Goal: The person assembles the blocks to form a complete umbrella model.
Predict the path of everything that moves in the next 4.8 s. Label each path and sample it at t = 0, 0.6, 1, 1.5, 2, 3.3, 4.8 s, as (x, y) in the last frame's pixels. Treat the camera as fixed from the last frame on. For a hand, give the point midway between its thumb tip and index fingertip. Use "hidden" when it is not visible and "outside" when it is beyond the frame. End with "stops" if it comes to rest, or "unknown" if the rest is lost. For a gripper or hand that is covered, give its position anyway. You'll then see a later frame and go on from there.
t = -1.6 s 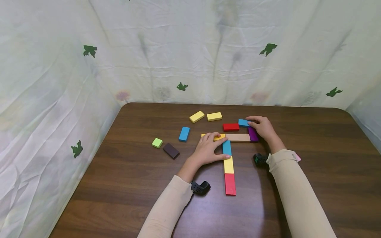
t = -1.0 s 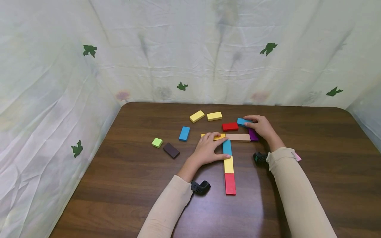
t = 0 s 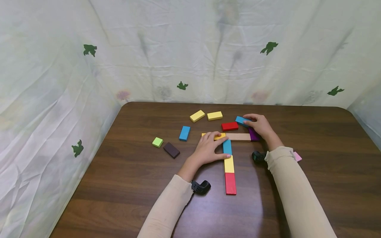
red block: (230, 126) (230, 126) (230, 126) (230, 126) (230, 126) (230, 122) (229, 115)
right hand: (237, 119) (238, 120) (238, 119) (237, 117) (228, 122) (223, 121) (223, 115)

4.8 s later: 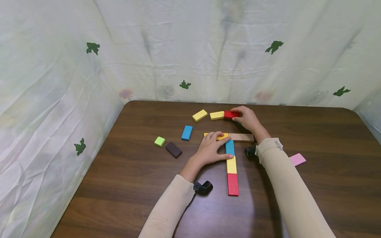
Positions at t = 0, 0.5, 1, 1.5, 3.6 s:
right hand: (226, 115) (226, 115) (228, 115) (227, 116) (237, 117)

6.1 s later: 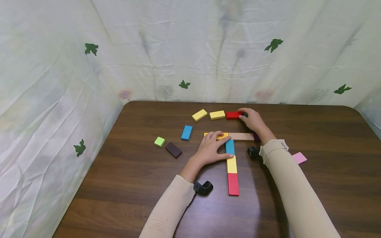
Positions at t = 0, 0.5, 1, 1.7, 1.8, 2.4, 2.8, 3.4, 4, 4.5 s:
right hand: (233, 113) (233, 113) (236, 110) (243, 118) (244, 120) (244, 127) stops

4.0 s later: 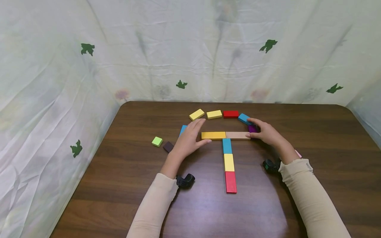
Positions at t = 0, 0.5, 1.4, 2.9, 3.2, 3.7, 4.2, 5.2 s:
blue block: (183, 129) (183, 129) (185, 133) (196, 133) stops
left hand: (203, 130) (187, 128) (181, 131) (192, 132) (194, 132) unknown

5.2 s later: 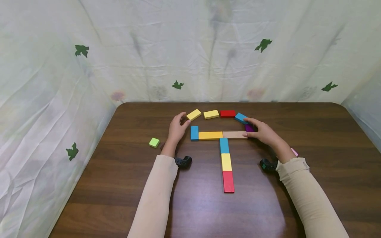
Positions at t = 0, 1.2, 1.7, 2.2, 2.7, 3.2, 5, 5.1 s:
yellow block: (193, 115) (196, 118) (197, 118) stops
left hand: (183, 116) (188, 118) (189, 118) (190, 119) (191, 119) (197, 115) (203, 115) (203, 115)

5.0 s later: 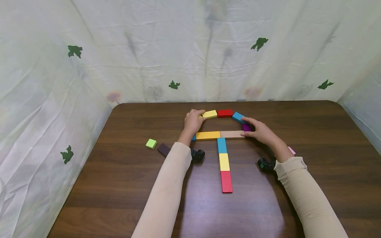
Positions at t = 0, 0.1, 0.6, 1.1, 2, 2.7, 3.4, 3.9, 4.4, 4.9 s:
left hand: (200, 115) (201, 114) (201, 114) (192, 111) (186, 133) (183, 131) (164, 138) (159, 150) stops

